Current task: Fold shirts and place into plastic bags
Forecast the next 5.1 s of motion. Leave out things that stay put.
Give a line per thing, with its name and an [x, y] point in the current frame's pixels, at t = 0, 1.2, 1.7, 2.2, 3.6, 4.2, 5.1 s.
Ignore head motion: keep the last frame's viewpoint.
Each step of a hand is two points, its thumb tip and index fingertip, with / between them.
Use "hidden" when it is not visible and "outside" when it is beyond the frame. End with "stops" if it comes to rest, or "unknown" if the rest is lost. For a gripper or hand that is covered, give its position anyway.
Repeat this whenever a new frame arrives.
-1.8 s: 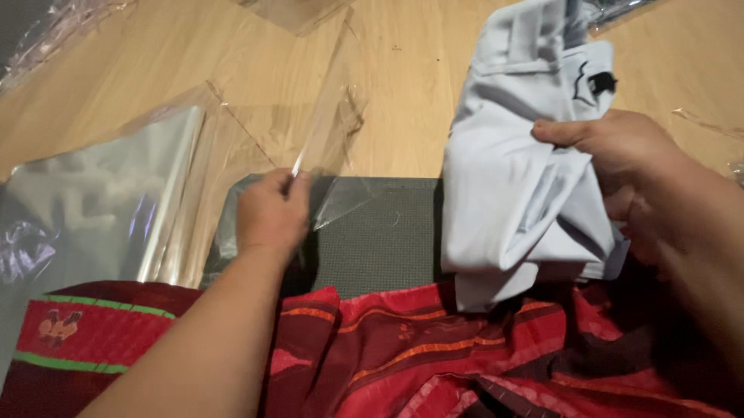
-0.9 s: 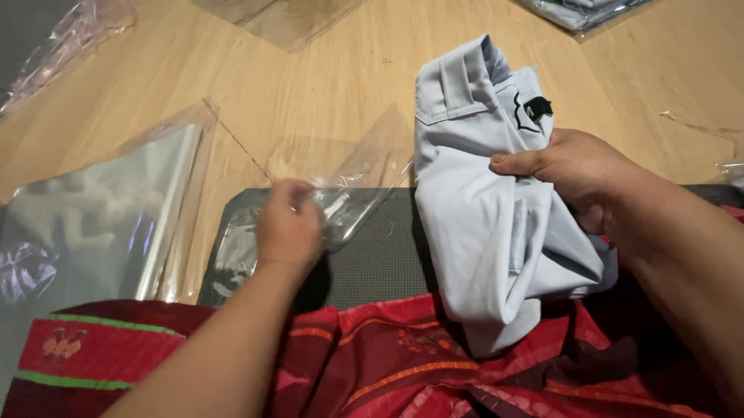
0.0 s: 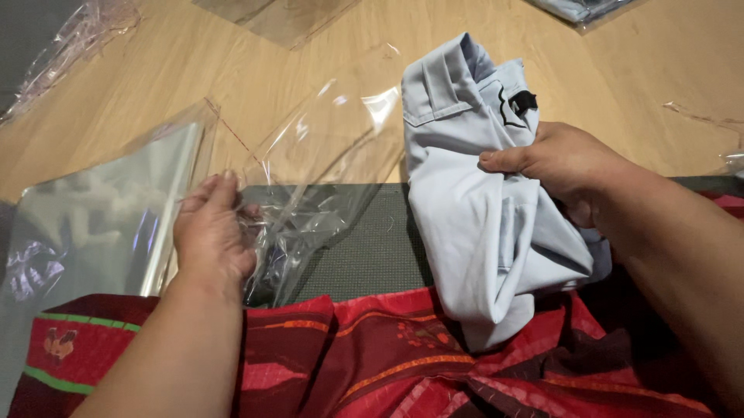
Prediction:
light blue button-up shirt: [494, 195] [489, 197] [490, 193] [476, 151] [447, 171] [438, 208] [430, 211]
clear plastic bag: [320, 174] [230, 138] [251, 178] [276, 174] [304, 168] [298, 159] [297, 156]
left hand: [241, 177]/[221, 176] [227, 233]/[222, 220] [249, 222]/[177, 174] [254, 210]/[247, 210] [297, 182]/[312, 144] [313, 193]/[324, 155] [361, 134]/[332, 93]
right hand: [483, 162]/[483, 160] [478, 165]/[477, 158] [476, 161]/[484, 148] [477, 142]/[496, 154] [456, 169]/[437, 167] [434, 205]/[428, 200] [412, 209]/[422, 197]

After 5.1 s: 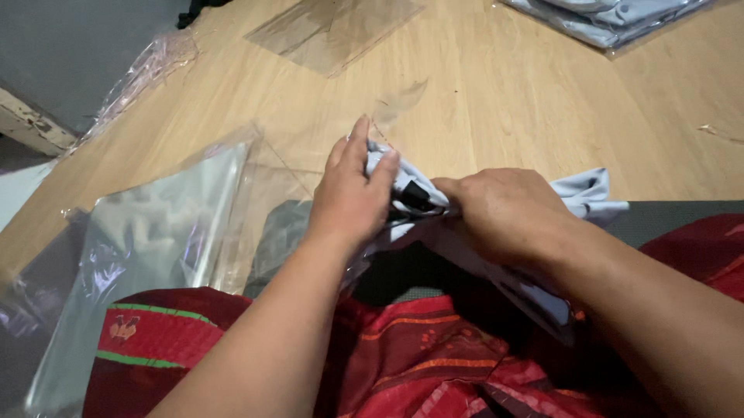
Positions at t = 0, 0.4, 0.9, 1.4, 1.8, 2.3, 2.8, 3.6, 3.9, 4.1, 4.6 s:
light blue button-up shirt: [453, 226] [451, 225] [455, 214] [464, 209] [458, 188] [461, 176] [483, 188] [479, 222] [487, 210] [475, 206] [461, 191]
clear plastic bag: [331, 174] [323, 179] [308, 192] [304, 194] [299, 194] [362, 249] [353, 203] [373, 172] [366, 144] [387, 119] [454, 112]
left hand: [390, 155]/[364, 118] [415, 188]/[353, 131] [286, 151]/[296, 142] [279, 115]/[308, 106] [286, 122]/[302, 118] [351, 201]/[353, 188] [345, 144]/[359, 146] [441, 131]/[451, 111] [477, 169]/[494, 140] [513, 175]/[529, 147] [428, 136]/[358, 124]
right hand: [436, 224]/[446, 213] [446, 222]/[441, 217] [460, 216]/[454, 204] [447, 207]/[460, 206] [482, 197]/[446, 188] [502, 185]/[473, 177] [498, 185]/[487, 187] [455, 219]/[468, 214] [480, 183]/[470, 166] [465, 189]/[460, 180] [470, 166]/[463, 157]

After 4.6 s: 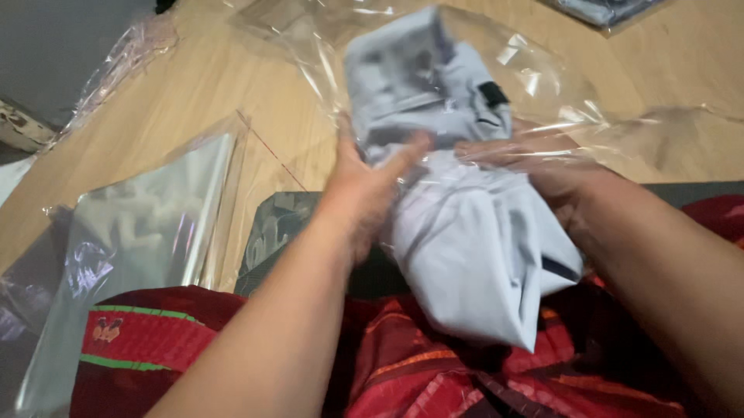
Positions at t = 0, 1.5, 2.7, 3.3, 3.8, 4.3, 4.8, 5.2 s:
light blue button-up shirt: [456, 186] [455, 159] [432, 183] [427, 177] [427, 183] [426, 173] [428, 183] [432, 182]
clear plastic bag: [448, 104] [465, 159] [425, 181] [399, 185] [416, 191] [439, 190] [432, 199] [435, 196]
left hand: [420, 130]/[349, 117] [427, 185]/[424, 208] [326, 177]/[352, 202] [322, 188]/[344, 215] [340, 189]/[353, 197] [343, 215]/[351, 205] [370, 228]/[349, 218] [363, 253]/[348, 232]
right hand: [465, 160]/[457, 151] [439, 129]/[453, 105] [374, 169]/[384, 133] [337, 181]/[349, 149] [481, 189]/[477, 156] [385, 239]/[381, 201] [486, 279]/[481, 294] [537, 190]/[572, 187]

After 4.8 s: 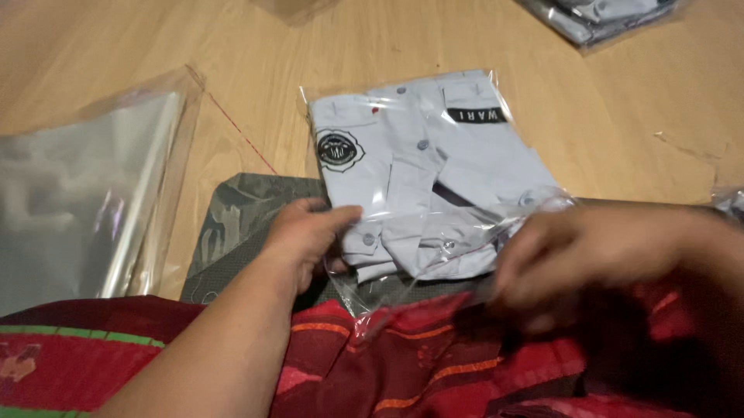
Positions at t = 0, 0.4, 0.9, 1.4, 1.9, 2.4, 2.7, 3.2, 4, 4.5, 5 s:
light blue button-up shirt: [430, 174] [427, 172] [412, 145] [517, 13] [393, 168] [400, 124] [400, 132] [401, 128] [397, 134] [401, 108] [401, 110]
clear plastic bag: [432, 192] [432, 189] [438, 154] [546, 26] [399, 191] [407, 142] [405, 160] [409, 157] [400, 166] [406, 144] [406, 143]
left hand: [365, 219]/[333, 205] [355, 247]/[332, 221] [588, 150]/[491, 176] [374, 21]/[399, 36] [318, 232]/[310, 239] [295, 153]/[290, 129] [310, 216]/[308, 217] [299, 225]/[289, 235] [305, 205]/[297, 218] [315, 205]/[313, 200] [307, 239]/[307, 242]
right hand: [512, 286]/[496, 299] [530, 191]/[556, 190] [489, 190]/[472, 151] [601, 109]/[534, 130] [496, 194]/[506, 216] [521, 119]/[548, 109] [518, 201]/[529, 191] [533, 197]/[537, 203] [514, 176]/[518, 182] [528, 169]/[545, 176] [509, 184]/[524, 146]

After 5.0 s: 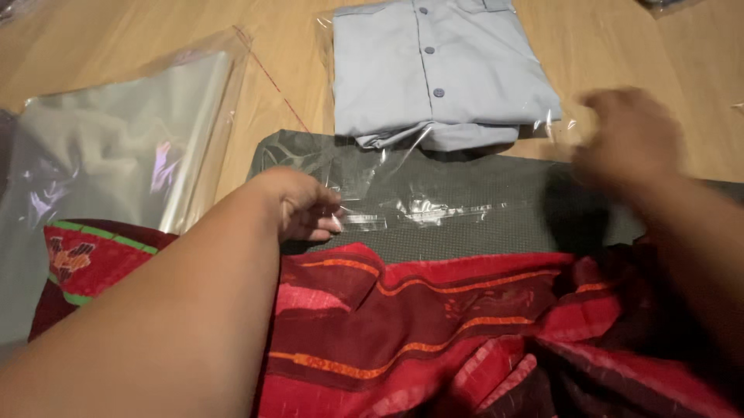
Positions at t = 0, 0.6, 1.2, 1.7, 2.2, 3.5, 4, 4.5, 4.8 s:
thin adhesive backing strip: [448, 214] [477, 208] [482, 206] [496, 209] [462, 184] hidden hidden hidden hidden
left hand: [338, 200]/[339, 204] [345, 202]/[352, 202] [339, 212]/[347, 210] [374, 196]/[357, 216] [346, 202]/[341, 215] [529, 270]/[508, 194] [519, 236]/[547, 191] [331, 195]/[345, 141] [344, 181]/[331, 172]
right hand: [550, 154]/[571, 113] [349, 207]/[358, 202] [360, 223]/[360, 220] [352, 220]/[362, 222] [564, 157]/[559, 152] [650, 200]/[650, 200] [645, 105]/[638, 143] [603, 163]/[585, 133] [575, 152]/[584, 163]

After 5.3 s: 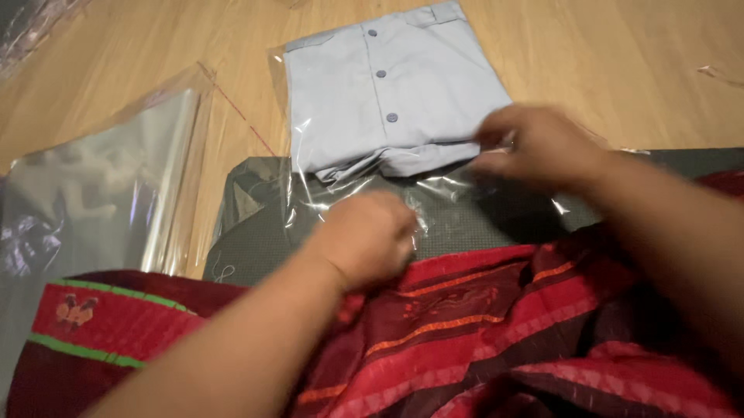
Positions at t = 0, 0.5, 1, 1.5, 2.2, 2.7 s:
left hand: [408, 233]/[400, 231] [441, 253]/[437, 237] [442, 258]/[433, 222] [442, 227]/[434, 186] [406, 172]/[379, 169] [371, 151]/[323, 155]
right hand: [480, 165]/[485, 140] [445, 198]/[445, 184] [443, 196]/[454, 184] [440, 145]/[453, 139] [442, 137]/[434, 112] [440, 164]/[451, 144]

